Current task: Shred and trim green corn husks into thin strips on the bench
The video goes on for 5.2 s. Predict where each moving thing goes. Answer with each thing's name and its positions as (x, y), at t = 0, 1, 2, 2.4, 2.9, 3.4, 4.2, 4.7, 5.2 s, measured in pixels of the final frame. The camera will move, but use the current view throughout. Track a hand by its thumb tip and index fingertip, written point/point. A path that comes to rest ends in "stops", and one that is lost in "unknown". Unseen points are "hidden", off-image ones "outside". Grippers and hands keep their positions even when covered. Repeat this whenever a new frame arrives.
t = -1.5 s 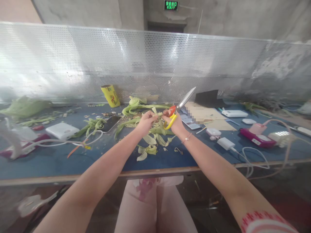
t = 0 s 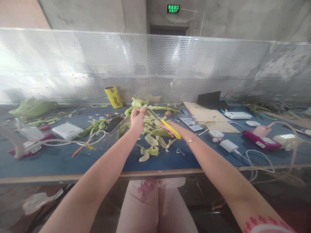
scissors with yellow and red handles: (161, 120) (162, 119) (161, 122) (160, 123) (160, 122) (161, 122) (167, 113) (167, 114) (174, 110)
pale green knotted corn husk: (144, 111) (147, 112) (144, 109) (144, 109) (146, 109) (146, 110) (147, 110) (147, 110) (161, 118)
left hand: (145, 107)/(141, 112) (151, 111)/(146, 114) (146, 111)/(143, 109) (146, 111)/(143, 109) (148, 115)/(146, 111) (148, 115)/(146, 111) unknown
right hand: (157, 126)/(164, 129) (156, 123)/(164, 129) (162, 119)/(162, 133) (160, 120)/(162, 136) (162, 117)/(161, 135) (163, 116)/(163, 134) (170, 109)/(170, 124) (163, 116)/(166, 123) (162, 117)/(169, 116)

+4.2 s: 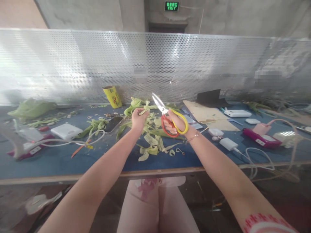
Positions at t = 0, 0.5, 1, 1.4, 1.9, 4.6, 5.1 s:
scissors with yellow and red handles: (166, 112) (166, 113) (173, 109) (174, 108) (173, 108) (164, 120) (165, 119)
pale green knotted corn husk: (145, 109) (146, 110) (160, 117) (160, 117) (157, 114) (143, 111) (144, 111)
right hand: (168, 108)/(169, 124) (162, 115)/(165, 122) (161, 116)/(168, 115) (161, 115)/(169, 114) (164, 113)/(170, 116) (163, 121)/(168, 132) unknown

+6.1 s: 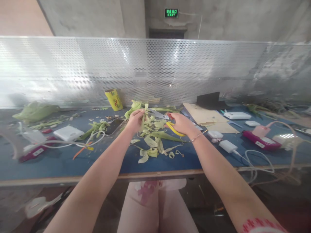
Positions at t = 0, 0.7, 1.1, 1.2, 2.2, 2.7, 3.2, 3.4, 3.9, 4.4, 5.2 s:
right hand: (165, 125)/(170, 121) (168, 123)/(170, 116) (170, 121)/(171, 115) (170, 121)/(172, 114) (168, 121)/(170, 116) (169, 121)/(171, 116) (167, 121)/(172, 113) (168, 119)/(173, 113) (170, 119)/(172, 113) (170, 119)/(172, 112) (168, 120)/(174, 120)

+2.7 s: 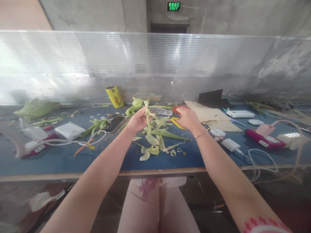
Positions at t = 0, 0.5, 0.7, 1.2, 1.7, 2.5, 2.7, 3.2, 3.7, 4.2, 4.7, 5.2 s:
scissors with yellow and red handles: (172, 113) (172, 113) (172, 113) (172, 112) (173, 112) (171, 114) (172, 114) (172, 112) (169, 118) (167, 119) stops
left hand: (146, 110)/(146, 110) (144, 110)/(143, 111) (144, 109)/(143, 111) (145, 110)/(144, 110) (145, 111)/(144, 110) (145, 110)/(145, 109) (146, 109)/(146, 108) (149, 109)/(147, 112) (152, 113)/(147, 108) (154, 115)/(149, 110) stops
right hand: (170, 119)/(173, 113) (169, 118)/(174, 111) (170, 117)/(174, 111) (171, 116)/(174, 110) (171, 116)/(174, 110) (170, 118)/(176, 118) (169, 118)/(175, 118) (169, 118)/(176, 119) (167, 124)/(175, 125) (165, 125)/(174, 128) (165, 125)/(175, 129) (164, 125)/(172, 127)

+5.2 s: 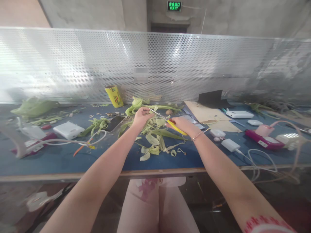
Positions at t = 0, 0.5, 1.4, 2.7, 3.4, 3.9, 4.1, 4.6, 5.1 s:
scissors with yellow and red handles: (167, 120) (167, 120) (169, 114) hidden (165, 117) stops
left hand: (155, 115)/(149, 111) (155, 114)/(149, 111) (149, 108)/(144, 109) (149, 109)/(145, 111) (153, 110)/(148, 110) stops
right hand: (165, 125)/(172, 127) (164, 125)/(171, 127) (168, 119)/(173, 119) unknown

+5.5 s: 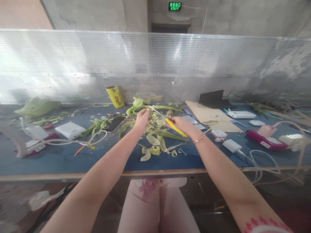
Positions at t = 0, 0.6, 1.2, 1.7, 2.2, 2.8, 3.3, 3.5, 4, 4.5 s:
scissors with yellow and red handles: (166, 118) (166, 116) (166, 116) (164, 118) (162, 119) (162, 119) (173, 110) (175, 108) (171, 123) (168, 128)
left hand: (152, 109)/(150, 112) (154, 110)/(152, 112) (155, 111)/(153, 113) (153, 112)/(153, 112) (151, 112)/(150, 112) (151, 110)/(149, 112) (151, 108)/(149, 113) (155, 113)/(151, 114) (152, 115)/(149, 111) (151, 118)/(150, 112)
right hand: (163, 124)/(172, 128) (163, 123)/(173, 128) (163, 123)/(170, 128) (162, 125)/(168, 128) (160, 125)/(167, 129) (159, 125)/(166, 129) (168, 114)/(174, 121) (170, 112)/(176, 118) (171, 129)/(177, 128) (170, 134)/(177, 132)

